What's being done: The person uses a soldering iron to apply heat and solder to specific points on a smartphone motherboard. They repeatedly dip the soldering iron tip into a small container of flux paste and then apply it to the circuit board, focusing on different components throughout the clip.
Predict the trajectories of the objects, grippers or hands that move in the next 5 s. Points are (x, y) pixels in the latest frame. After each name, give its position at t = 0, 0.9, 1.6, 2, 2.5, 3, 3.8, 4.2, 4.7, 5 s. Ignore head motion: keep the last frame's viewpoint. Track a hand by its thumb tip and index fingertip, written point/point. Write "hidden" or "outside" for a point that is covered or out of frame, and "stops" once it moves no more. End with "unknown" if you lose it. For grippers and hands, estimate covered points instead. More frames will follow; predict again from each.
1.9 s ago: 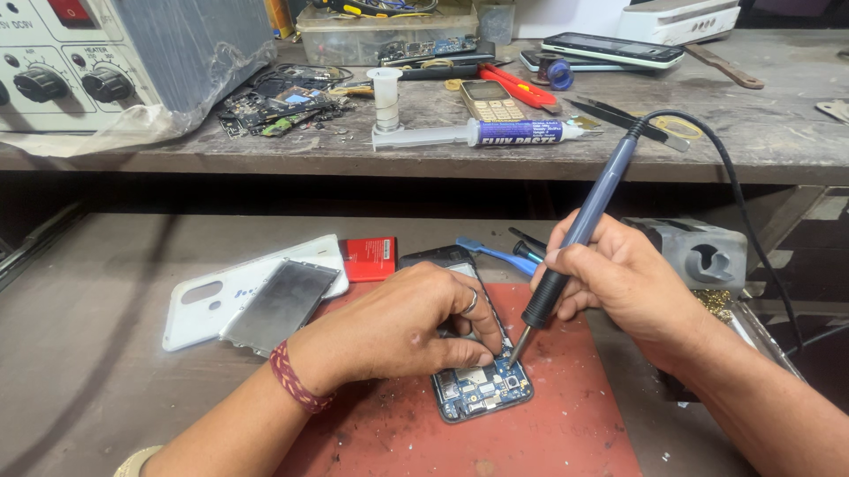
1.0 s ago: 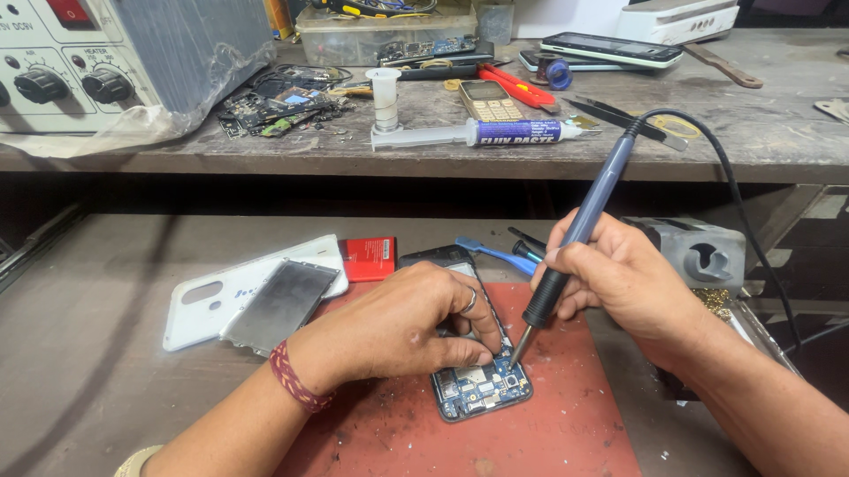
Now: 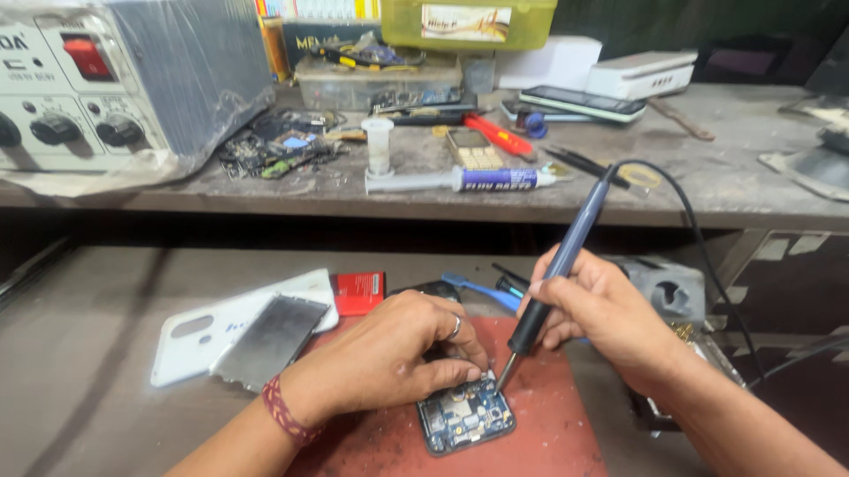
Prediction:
gray-blue soldering iron with black grip: (560, 266) outside (806, 247) (794, 250) outside outside (797, 350) (808, 352) outside (836, 334)
left hand: (471, 380)/(479, 366) (533, 336)/(530, 322) (657, 327)/(650, 312) (660, 333)/(655, 317) (663, 334)/(660, 318) (640, 345)/(644, 318) (636, 350)/(643, 286) (639, 350)/(649, 281) (626, 345)/(637, 316) (598, 343)/(657, 358)
right hand: (540, 282)/(537, 286) (818, 250)/(795, 255) (756, 255)/(751, 249) (723, 266)/(726, 263) (842, 256)/(825, 258) (800, 300)/(791, 297) (735, 347)/(723, 327) (743, 347)/(729, 331) (799, 316)/(785, 309) (802, 318)/(787, 324)

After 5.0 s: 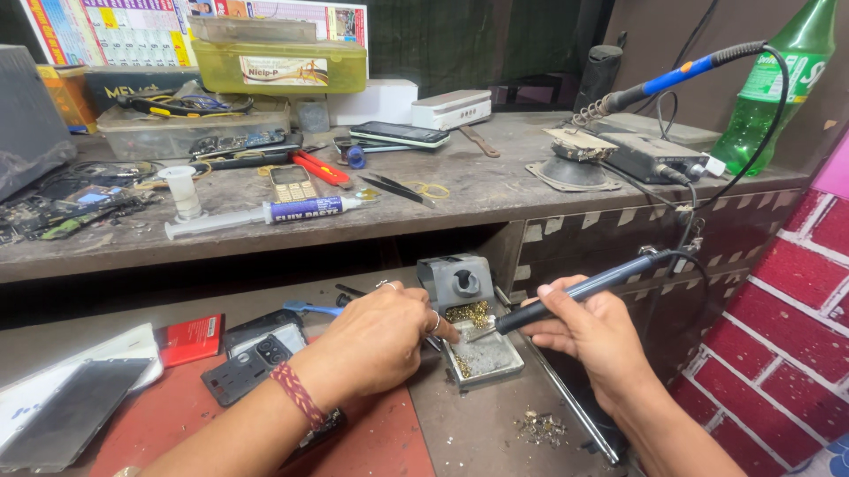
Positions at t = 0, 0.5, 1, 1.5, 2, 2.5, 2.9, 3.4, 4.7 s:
gray-blue soldering iron with black grip: (570, 294) (559, 302) (565, 303) (563, 296) (553, 294) (559, 296) (558, 295) (574, 288) (538, 288)
left hand: (408, 338)/(456, 340) (408, 350)/(457, 349) (408, 348)/(457, 349) (411, 350)/(460, 348) (411, 354)/(458, 347) (411, 351)/(457, 346) (416, 356)/(459, 349) (416, 346)/(459, 337) (409, 328)/(420, 323)
right hand: (549, 287)/(545, 294) (548, 295)/(546, 299) (552, 293)/(552, 299) (548, 287)/(548, 294) (536, 288)/(539, 291) (531, 283)/(551, 296) (533, 282)/(556, 296) (556, 261)/(558, 283) (500, 293)/(505, 285)

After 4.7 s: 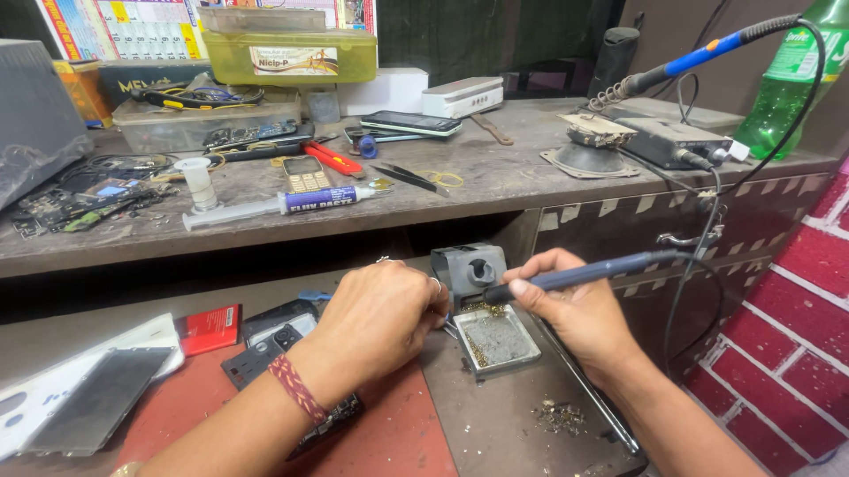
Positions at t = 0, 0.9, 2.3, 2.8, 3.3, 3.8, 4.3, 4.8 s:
gray-blue soldering iron with black grip: (557, 280) (479, 245) (369, 149) (371, 192) (375, 225) (385, 230) stops
small white solder wire spool: (199, 184) (199, 184) (195, 165) (202, 208) (232, 257) (241, 270) stops
left hand: (426, 319)/(437, 315) (307, 327)/(307, 313) (195, 162)/(183, 107) (211, 213)/(224, 157) (228, 263)/(239, 224) (239, 278)/(251, 236) stops
right hand: (518, 284)/(523, 276) (457, 233)/(450, 242) (355, 106)/(352, 148) (349, 163)/(350, 200) (363, 190)/(364, 226) (376, 202)/(374, 227) stops

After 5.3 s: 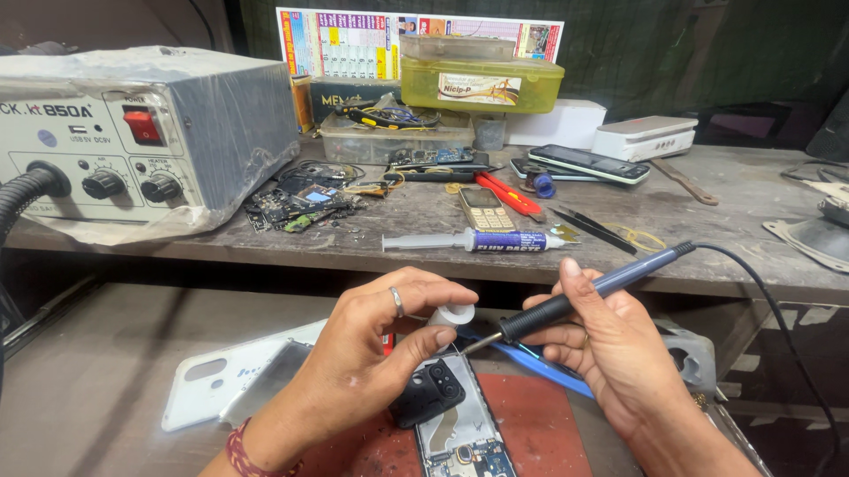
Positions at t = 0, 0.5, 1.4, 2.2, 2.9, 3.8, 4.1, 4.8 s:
gray-blue soldering iron with black grip: (578, 297) (577, 299) (600, 284) (601, 283) (588, 293) (543, 349) (534, 361) (528, 361)
small white solder wire spool: (448, 323) (446, 328) (347, 216) (359, 213) stops
left hand: (452, 337)/(469, 299) (455, 344)/(470, 306) (355, 214)/(342, 181) (366, 222)/(351, 169) (437, 336)/(453, 323) (438, 442)/(455, 407) (434, 449)/(448, 429) (433, 449)/(448, 431)
right hand: (574, 266)/(559, 292) (573, 268)/(556, 293) (622, 253)/(580, 278) (626, 247)/(583, 277) (600, 259)/(566, 290) (531, 326)/(520, 367) (526, 332)/(517, 369) (520, 338)/(515, 370)

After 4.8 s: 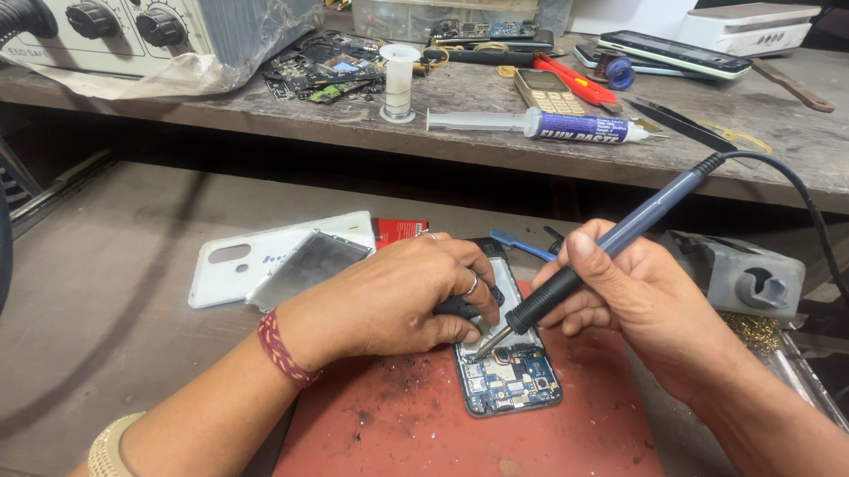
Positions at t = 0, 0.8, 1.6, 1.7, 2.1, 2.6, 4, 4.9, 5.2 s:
left hand: (470, 344)/(487, 328) (462, 287)/(489, 283) (467, 316)/(489, 273) (465, 321)/(489, 277) (460, 341)/(491, 288) (460, 346)/(491, 294) (462, 358)/(494, 302) stops
right hand: (581, 235)/(567, 272) (574, 245)/(556, 279) (571, 245)/(554, 271) (571, 247)/(557, 261) (576, 241)/(562, 249) (573, 243)/(558, 254) (568, 249)/(555, 262) (572, 245)/(560, 261) (572, 244)/(558, 259)

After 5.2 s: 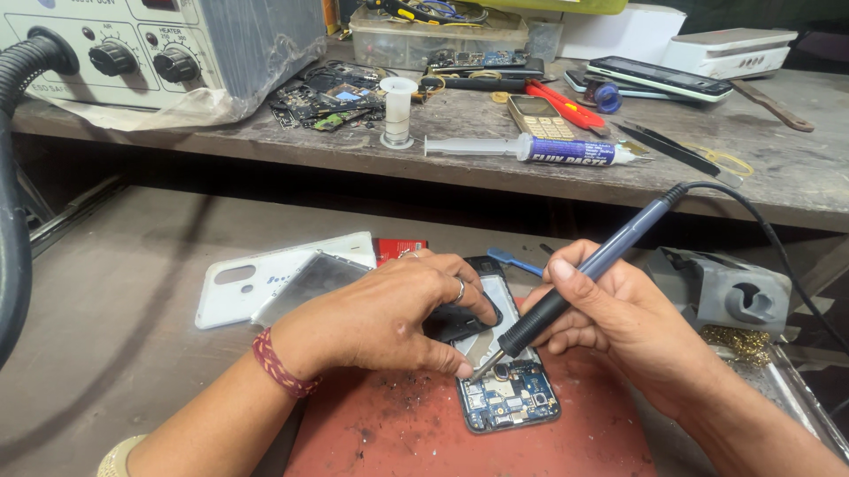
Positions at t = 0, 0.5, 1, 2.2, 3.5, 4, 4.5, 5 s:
gray-blue soldering iron with black grip: (573, 284) (574, 282) (574, 289) outside outside outside outside outside
left hand: (463, 381)/(488, 320) (461, 386)/(489, 321) (462, 388)/(491, 322) (539, 340)/(552, 304) (732, 374)/(752, 335) (669, 384)/(690, 337) (605, 361)/(619, 318) (472, 336)/(501, 295)
right hand: (563, 264)/(550, 278) (563, 263)/(551, 278) (564, 265)/(551, 282) outside (811, 275)/(798, 286) (779, 331)/(809, 278) (749, 375)/(733, 385) (572, 349)/(576, 338)

